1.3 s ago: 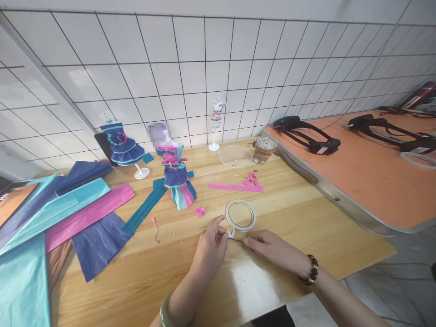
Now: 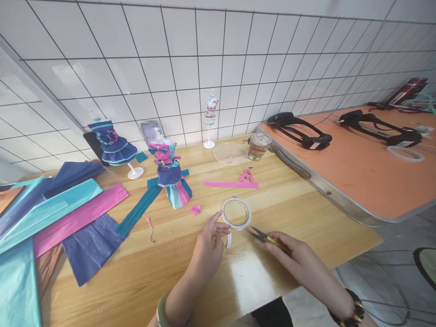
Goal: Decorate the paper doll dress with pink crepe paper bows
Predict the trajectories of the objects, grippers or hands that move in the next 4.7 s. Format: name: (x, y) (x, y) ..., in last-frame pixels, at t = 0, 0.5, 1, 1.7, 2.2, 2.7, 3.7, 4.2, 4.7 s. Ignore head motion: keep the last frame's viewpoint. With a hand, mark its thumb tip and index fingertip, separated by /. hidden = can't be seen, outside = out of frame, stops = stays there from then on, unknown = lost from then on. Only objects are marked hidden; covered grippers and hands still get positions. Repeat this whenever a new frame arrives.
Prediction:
yellow and green thread snips: (274, 242) (281, 232) stops
left hand: (219, 242)/(221, 214) (230, 247)/(232, 235) (234, 251)/(240, 243) (237, 246)/(242, 245) (238, 247)/(249, 251) (231, 237)/(243, 244) (233, 239)/(242, 258) (224, 230)/(233, 238) (164, 198)/(164, 200)
right hand: (268, 245)/(264, 243) (261, 236)/(258, 223) (243, 242)/(235, 239) (245, 242)/(237, 241) (243, 242)/(240, 244) (249, 244)/(239, 239) (245, 243)/(235, 237) (249, 247)/(244, 248) (264, 252)/(260, 248)

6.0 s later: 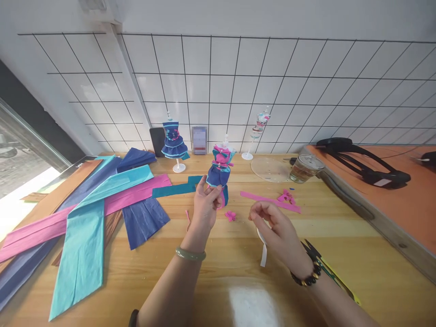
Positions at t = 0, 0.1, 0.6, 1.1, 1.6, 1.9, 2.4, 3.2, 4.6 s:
right hand: (254, 214)/(252, 214) (245, 204)/(246, 204) (228, 187)/(232, 185) (229, 185)/(226, 186) (230, 183)/(225, 182) (230, 185)/(222, 181) (229, 187)/(220, 180) (234, 181)/(232, 179) (234, 181)/(232, 176)

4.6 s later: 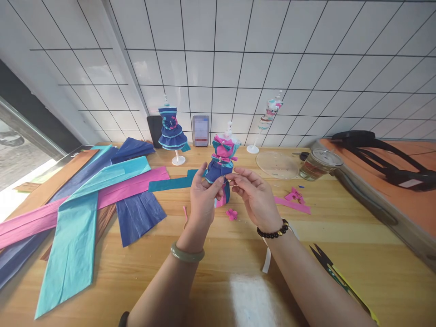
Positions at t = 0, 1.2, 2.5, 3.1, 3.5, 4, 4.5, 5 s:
small pink crepe paper bow: (232, 214) (232, 214) (233, 212) (239, 207) (250, 194) (249, 195) (240, 194) (237, 185)
left hand: (222, 178)/(207, 163) (221, 179)/(205, 164) (207, 177)/(201, 167) (191, 182)/(196, 185) (243, 205)/(241, 199) (243, 202)/(245, 201) (241, 195)/(242, 201) (217, 186)/(209, 186)
right hand: (237, 178)/(236, 172) (242, 209)/(233, 203) (238, 214)/(243, 223) (250, 208)/(253, 214) (255, 196)/(264, 206) (255, 193)/(264, 209) (244, 194)/(238, 181) (242, 184)/(242, 167)

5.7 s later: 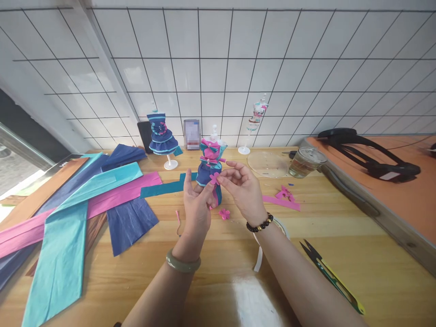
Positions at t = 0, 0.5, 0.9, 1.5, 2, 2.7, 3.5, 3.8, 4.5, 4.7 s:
left hand: (214, 183)/(189, 170) (212, 184)/(193, 168) (212, 184)/(195, 168) (210, 184)/(195, 167) (211, 184)/(195, 169) (205, 183)/(196, 174) (203, 181)/(200, 172) (203, 181)/(199, 171) (203, 181)/(199, 172) (198, 179)/(195, 172)
right hand: (219, 178)/(228, 165) (218, 179)/(227, 165) (218, 178)/(226, 165) (218, 177)/(226, 165) (216, 177)/(224, 165) (221, 174)/(225, 166) (216, 177)/(222, 168) (216, 177)/(222, 168) (224, 172)/(225, 166) (229, 169)/(227, 167)

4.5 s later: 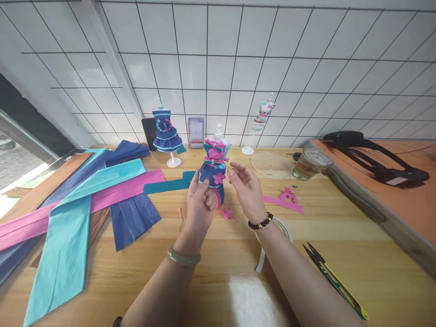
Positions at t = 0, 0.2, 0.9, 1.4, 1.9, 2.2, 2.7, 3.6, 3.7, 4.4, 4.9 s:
left hand: (208, 179)/(203, 170) (202, 177)/(199, 170) (201, 179)/(194, 172) (198, 176)/(193, 173) (200, 180)/(195, 173) (201, 181)/(194, 172) (200, 182)/(194, 174) (195, 180)/(192, 173) (197, 180)/(192, 172) (202, 181)/(197, 175) (208, 183)/(200, 176)
right hand: (229, 171)/(231, 165) (235, 168)/(232, 166) (229, 172)/(229, 167) (224, 175)/(228, 167) (216, 190)/(218, 195) (209, 193)/(211, 202) (205, 187)/(212, 198) (211, 192)/(216, 208) (216, 193)/(226, 210) (209, 132)/(210, 131) (211, 129)/(208, 128)

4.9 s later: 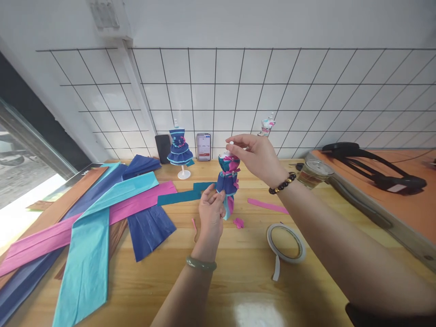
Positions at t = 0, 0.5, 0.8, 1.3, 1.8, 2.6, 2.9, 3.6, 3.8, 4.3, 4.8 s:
left hand: (224, 192)/(214, 186) (228, 193)/(216, 185) (228, 192)/(215, 185) (213, 194)/(211, 192) (227, 204)/(229, 221) (272, 265)/(276, 276) (275, 264)/(277, 276) (290, 261)/(289, 271) (290, 266)/(293, 278) (288, 267)/(293, 278) (283, 261)/(283, 268)
right hand: (229, 146)/(225, 144) (229, 146)/(225, 139) (232, 146)/(229, 136) (271, 180)/(266, 172) (303, 235)/(315, 258) (300, 261)/(290, 252) (298, 261)/(288, 253) (300, 271)/(297, 269) (295, 273)/(296, 276) (297, 273)/(293, 277) (302, 274)/(301, 279)

